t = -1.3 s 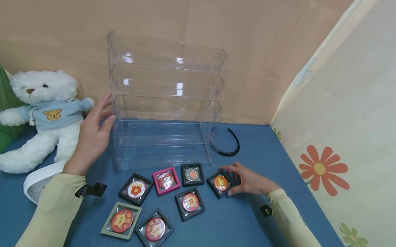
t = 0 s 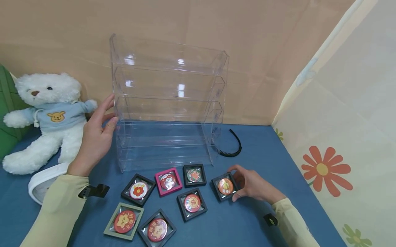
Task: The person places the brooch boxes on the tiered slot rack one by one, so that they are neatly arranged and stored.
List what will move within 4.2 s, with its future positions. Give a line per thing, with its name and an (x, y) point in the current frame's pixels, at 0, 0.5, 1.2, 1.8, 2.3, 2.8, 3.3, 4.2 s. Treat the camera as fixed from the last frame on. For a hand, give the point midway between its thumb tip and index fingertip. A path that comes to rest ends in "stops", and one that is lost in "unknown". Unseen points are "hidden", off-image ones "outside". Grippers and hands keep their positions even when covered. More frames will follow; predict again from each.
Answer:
black box with orange brooch: (225, 187) (226, 187) (226, 182) (214, 163) (195, 149) (182, 138) (171, 127) (159, 110)
right hand: (226, 185) (227, 184) (229, 178) (219, 162) (201, 149) (187, 136) (177, 126) (164, 109)

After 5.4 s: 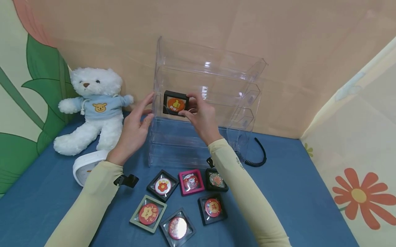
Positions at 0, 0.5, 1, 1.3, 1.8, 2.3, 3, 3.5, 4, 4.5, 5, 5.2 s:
black box with orange brooch: (176, 104) (172, 107) stops
right hand: (180, 105) (177, 107) (175, 107) (175, 107) (175, 108) (179, 108) (205, 136) (212, 159) (219, 172) (224, 179) stops

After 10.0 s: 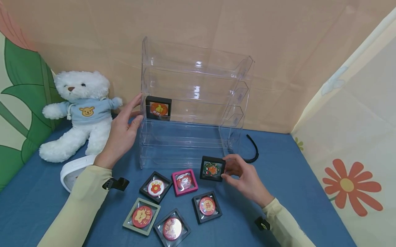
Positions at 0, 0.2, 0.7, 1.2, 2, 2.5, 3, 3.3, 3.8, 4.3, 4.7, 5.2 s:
black box with green and orange brooch: (212, 169) (211, 166) (207, 154) (205, 144) (198, 123) (193, 113) (191, 106) (188, 104) (185, 107) (183, 110) stops
right hand: (219, 168) (218, 165) (214, 154) (212, 143) (206, 123) (201, 113) (199, 106) (196, 105) (192, 106) (190, 108) stops

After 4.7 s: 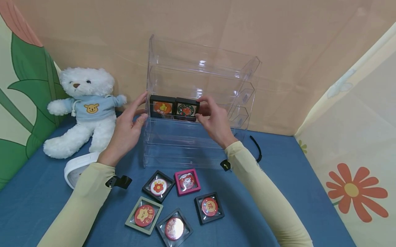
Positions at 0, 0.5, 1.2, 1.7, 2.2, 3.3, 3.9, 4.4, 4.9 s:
right hand: (193, 108) (194, 109) (197, 110) (202, 117) (203, 130) (209, 158) (213, 180) (216, 192) (219, 200)

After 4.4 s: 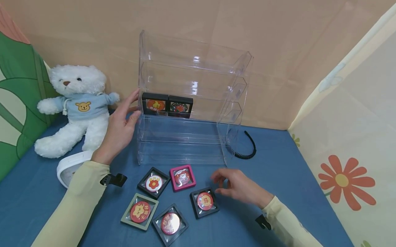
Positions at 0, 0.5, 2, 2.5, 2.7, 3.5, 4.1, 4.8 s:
black box with red and yellow brooch: (204, 202) (204, 202) (206, 203) (207, 204) (207, 205) (207, 195) (207, 175) (209, 153)
right hand: (211, 187) (214, 194) (212, 201) (212, 199) (212, 197) (213, 190) (214, 171) (217, 151)

